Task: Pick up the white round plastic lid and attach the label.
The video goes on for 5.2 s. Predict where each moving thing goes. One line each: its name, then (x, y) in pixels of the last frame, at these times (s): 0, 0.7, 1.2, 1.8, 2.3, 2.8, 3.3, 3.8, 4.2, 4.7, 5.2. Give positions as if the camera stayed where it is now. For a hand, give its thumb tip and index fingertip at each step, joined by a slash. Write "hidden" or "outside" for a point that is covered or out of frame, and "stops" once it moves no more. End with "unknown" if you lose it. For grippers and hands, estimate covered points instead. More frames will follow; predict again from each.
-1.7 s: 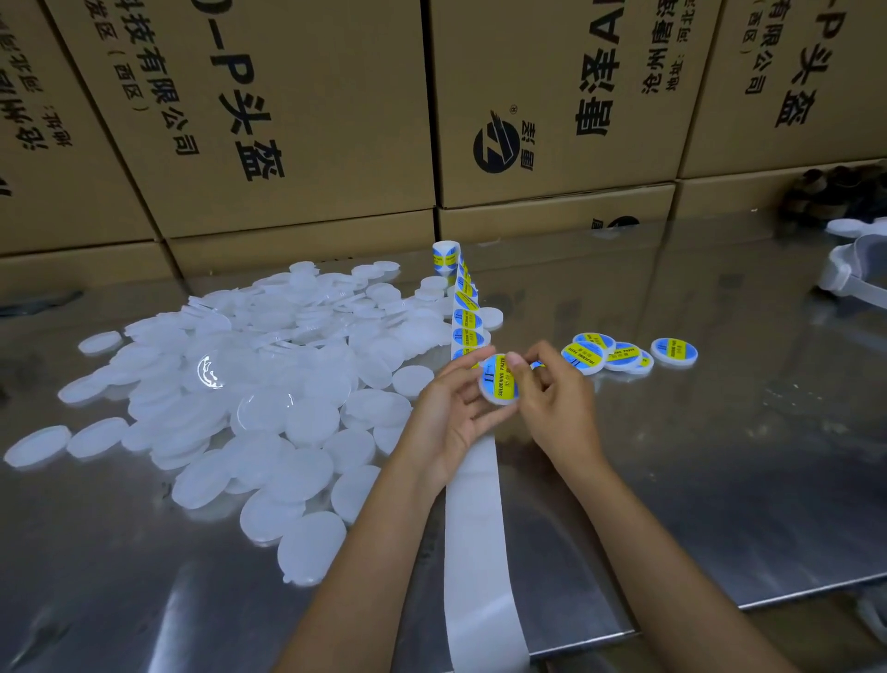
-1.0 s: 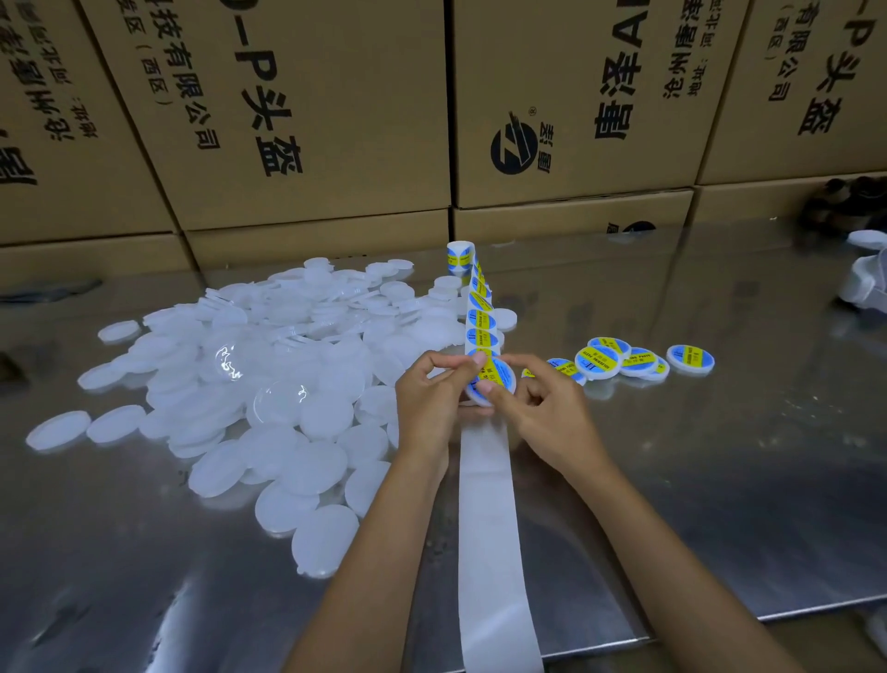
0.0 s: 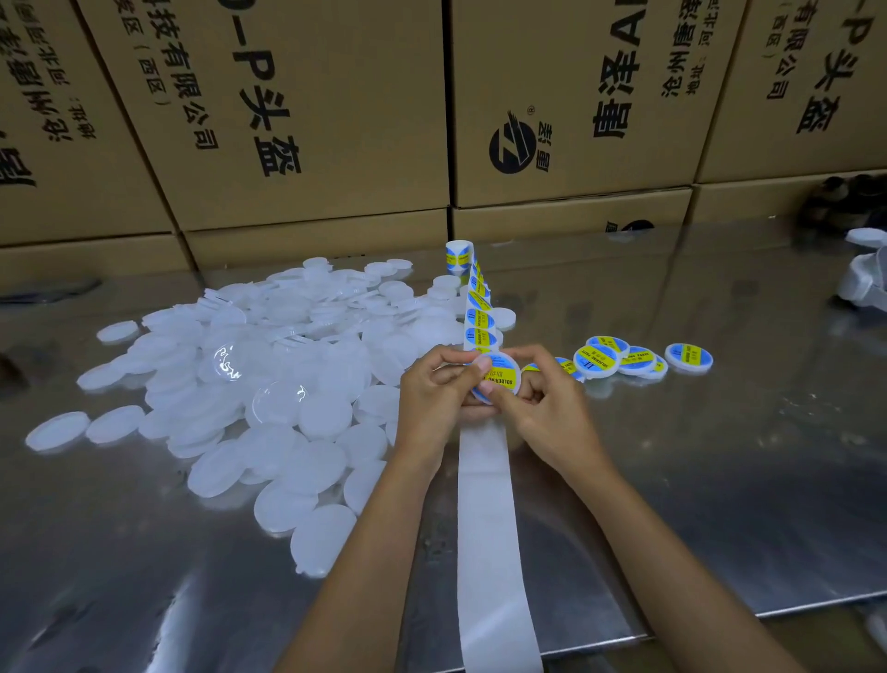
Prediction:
white round plastic lid: (496, 377) (486, 388) (551, 358) (589, 384) (621, 404) stops
white round plastic lid: (432, 377) (432, 377) (432, 377) (432, 377) (431, 379) (457, 399) (479, 372) (451, 362) (466, 359) stops
label roll with backing strip: (484, 451) (484, 451) (484, 451) (484, 451) (484, 451) (493, 449) (496, 450) (499, 461) (516, 480) (504, 480) (500, 483)
left hand: (486, 362)/(479, 367) (475, 369)/(472, 372) (452, 363)/(462, 358) (406, 366)/(423, 345) (435, 384)/(417, 366) (477, 406)/(460, 392) (481, 386)/(480, 369) (450, 375)/(454, 343) (462, 369)/(470, 335) (458, 376)/(469, 346) (456, 374)/(467, 344)
right hand: (486, 380)/(498, 362) (474, 392)/(474, 363) (531, 364)/(559, 346) (568, 377)/(577, 354) (475, 413)/(470, 389) (490, 403)/(494, 366) (509, 370)/(502, 354) (503, 406)/(484, 401) (500, 412)/(483, 382) (503, 410)/(490, 393) (488, 418)/(488, 400)

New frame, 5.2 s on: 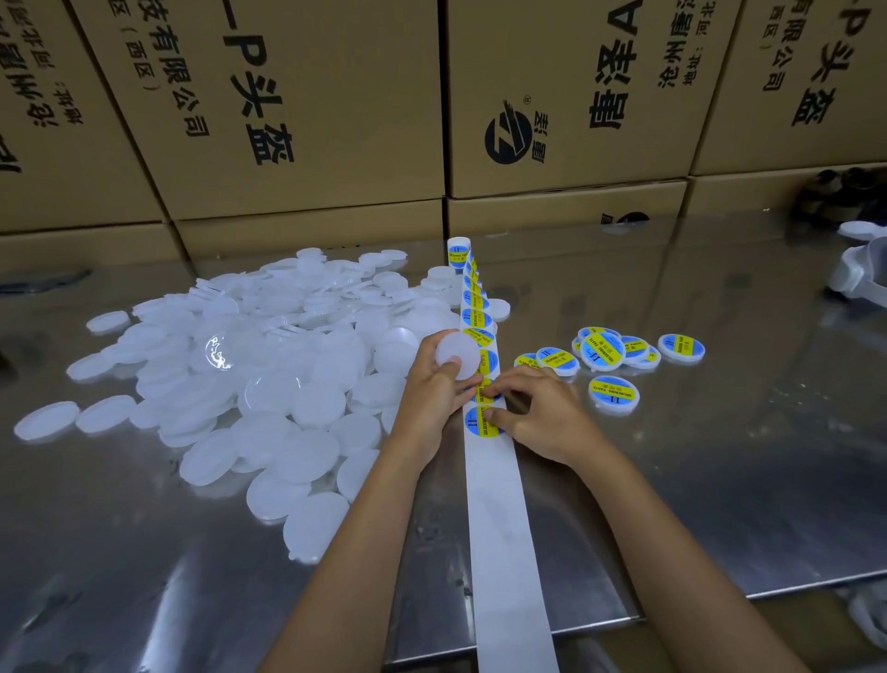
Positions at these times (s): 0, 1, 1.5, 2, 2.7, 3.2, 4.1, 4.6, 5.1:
white round plastic lid: (457, 355) (463, 359) (490, 365) (496, 369) (500, 365) (484, 356) (480, 372) (488, 371) (480, 368)
label roll with backing strip: (493, 472) (470, 462) stops
left hand: (450, 364)/(461, 334) (453, 363)/(467, 342) (479, 351)/(497, 345) (478, 357)/(500, 347) (481, 353)/(503, 345) (480, 354)/(477, 348) (471, 350)/(484, 368) (485, 383)/(492, 344) (474, 348)/(478, 346)
right hand: (482, 408)/(483, 390) (496, 373)/(505, 354) (489, 370)/(506, 353) (491, 373)/(509, 359) (504, 352)/(523, 372) (486, 359)/(490, 362) (466, 381)/(475, 345) (513, 358)/(493, 341) (471, 373)/(485, 347)

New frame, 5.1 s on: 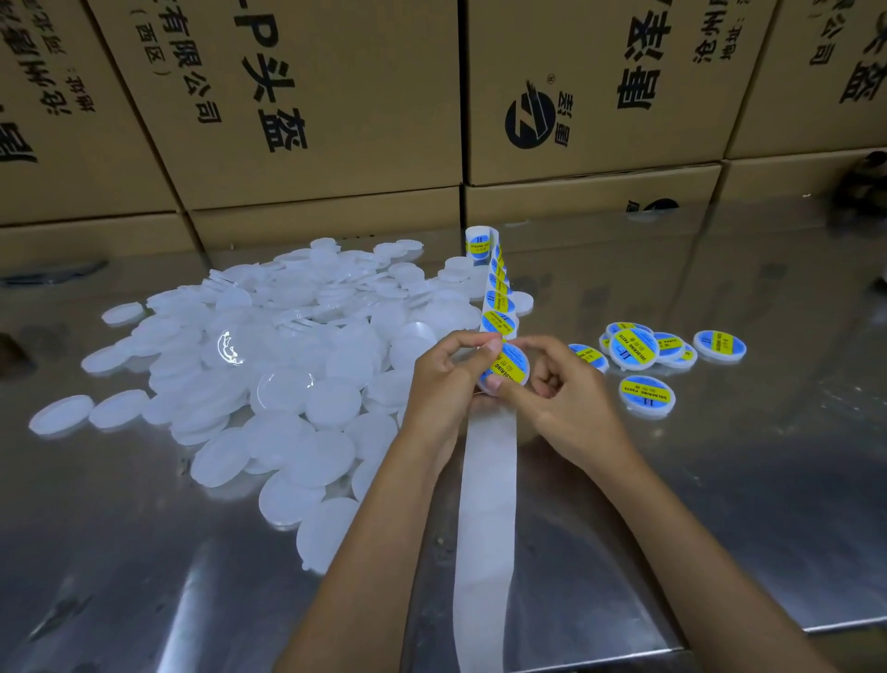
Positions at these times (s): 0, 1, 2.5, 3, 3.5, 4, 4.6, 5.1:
white round plastic lid: (504, 368) (596, 364) stops
white round plastic lid: hidden hidden (484, 348) (485, 354) (494, 345) (510, 346) stops
label roll with backing strip: (489, 458) (489, 458) (514, 452) (491, 450) (489, 443) stops
left hand: (496, 345)/(500, 343) (435, 353)/(444, 330) (476, 348)/(479, 344) (475, 351)/(481, 348) (478, 352)/(499, 336) (493, 355)/(511, 338) stops
right hand: (493, 373)/(508, 345) (611, 363)/(634, 336) (498, 389)/(494, 370) (500, 384)/(504, 379) (507, 352)/(529, 337) stops

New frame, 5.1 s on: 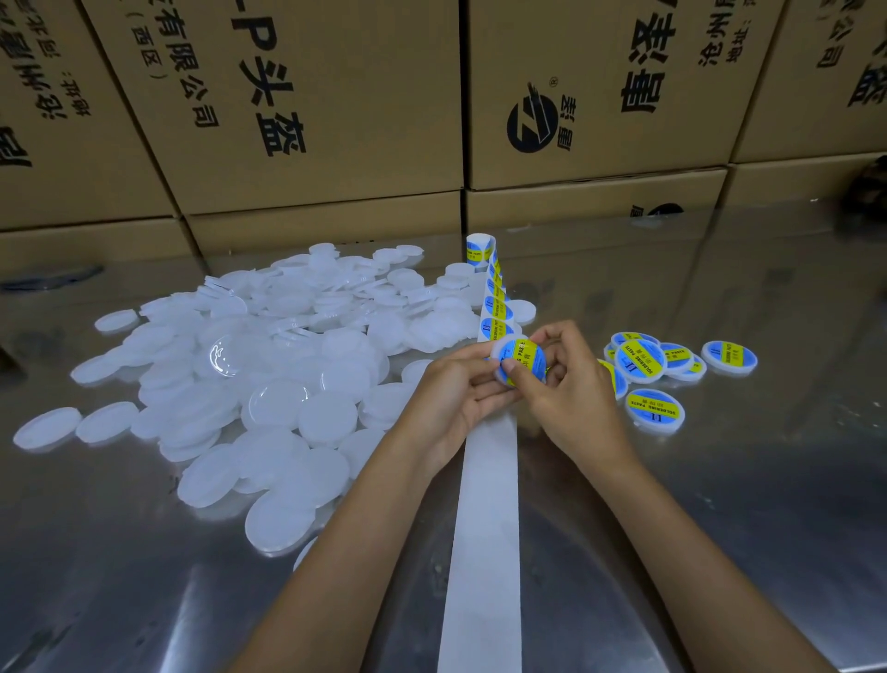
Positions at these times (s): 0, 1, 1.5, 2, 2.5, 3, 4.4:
white round plastic lid: (517, 359) (514, 350) (514, 353) (497, 349) (507, 345) (490, 349) (498, 365)
left hand: (496, 366)/(516, 347) (494, 358)/(517, 343) (495, 362)/(501, 325) (495, 350)/(489, 325) (503, 362)/(502, 319) (494, 353)/(480, 330) (487, 339)/(484, 344)
right hand: (508, 362)/(532, 348) (500, 354)/(530, 371) (539, 340)/(545, 381) (514, 348)/(533, 390) (539, 339)/(524, 380) (488, 371)/(507, 384) (481, 374)/(524, 400)

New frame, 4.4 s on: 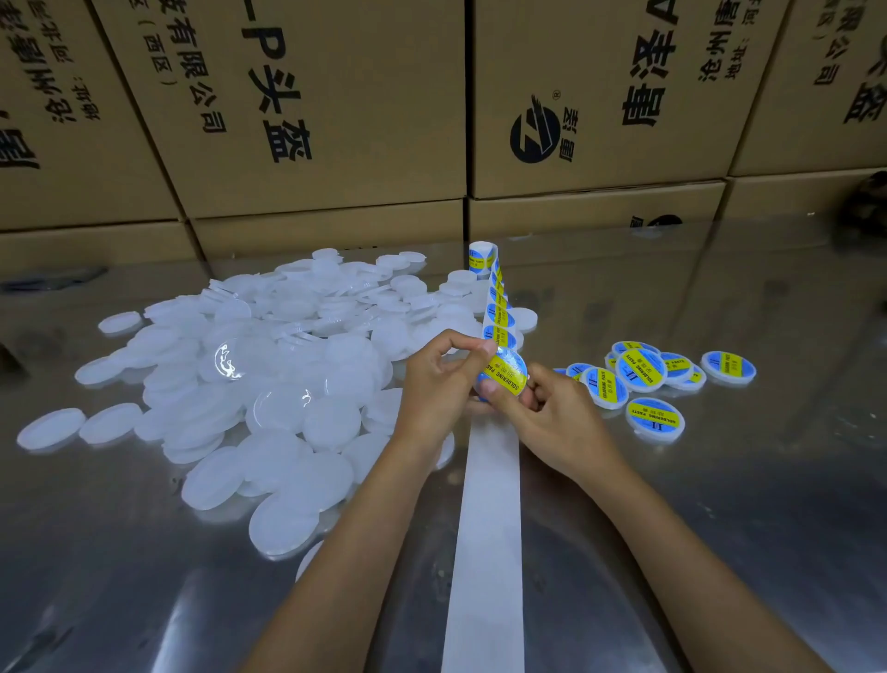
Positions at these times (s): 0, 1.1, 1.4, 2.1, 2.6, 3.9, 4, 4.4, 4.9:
white round plastic lid: (502, 372) (571, 354) stops
white round plastic lid: (439, 448) (439, 448) (431, 441) (438, 363) (448, 367) (466, 382) (466, 383) (467, 382) (487, 380)
left hand: (491, 346)/(488, 351) (421, 345)/(435, 328) (421, 347)/(437, 332) (443, 368)/(455, 331) (452, 372)/(459, 332) (463, 391)/(478, 353) (463, 392)/(478, 353) (463, 392)/(483, 353) (482, 369)/(504, 350)
right hand: (485, 380)/(527, 407) (466, 402)/(469, 398) (416, 460)/(432, 419) (491, 390)/(496, 360) (497, 415)/(495, 378) (495, 417)/(497, 408) (497, 418)/(497, 406) (510, 395)/(519, 387) (516, 371)/(541, 354)

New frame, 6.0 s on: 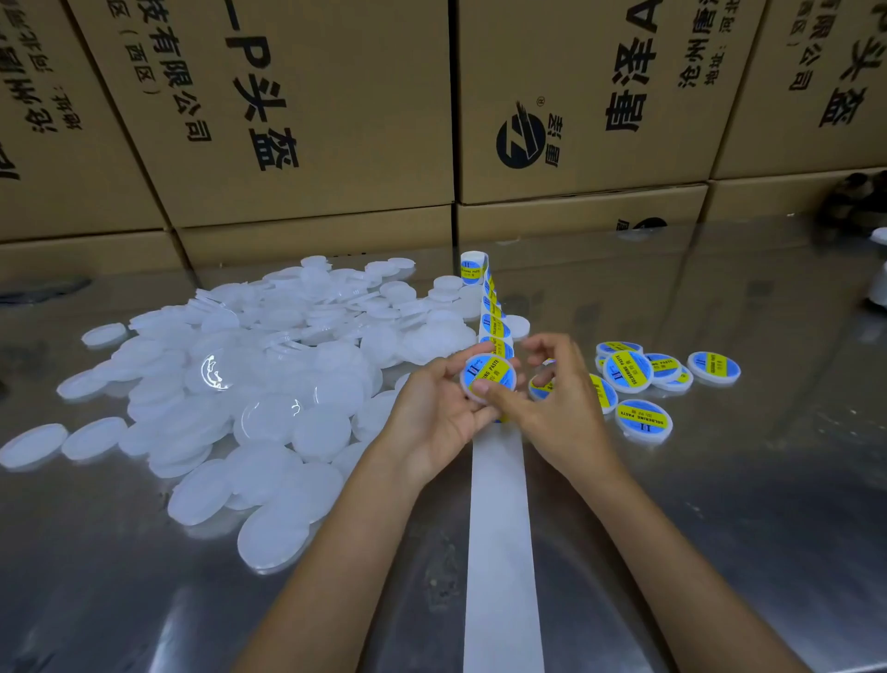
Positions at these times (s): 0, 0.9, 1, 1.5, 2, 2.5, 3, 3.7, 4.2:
white round plastic lid: (488, 377) (501, 380) (494, 377) (498, 392) (491, 387) (503, 388) (546, 362) hidden hidden
left hand: (474, 370)/(498, 355) (505, 381)/(497, 358) (494, 376)/(484, 360) (494, 368)/(491, 368) (504, 385)/(485, 367) (487, 377)/(503, 362) (493, 382)/(487, 340) (469, 370)/(470, 346) (429, 372)/(446, 344)
right hand: (478, 385)/(519, 348) (518, 355)/(503, 372) (489, 371)/(487, 357) (498, 377)/(505, 377) (515, 377)/(495, 367) (499, 378)/(511, 377) (572, 355)/(564, 354) (613, 374)/(617, 352) (603, 372)/(592, 356)

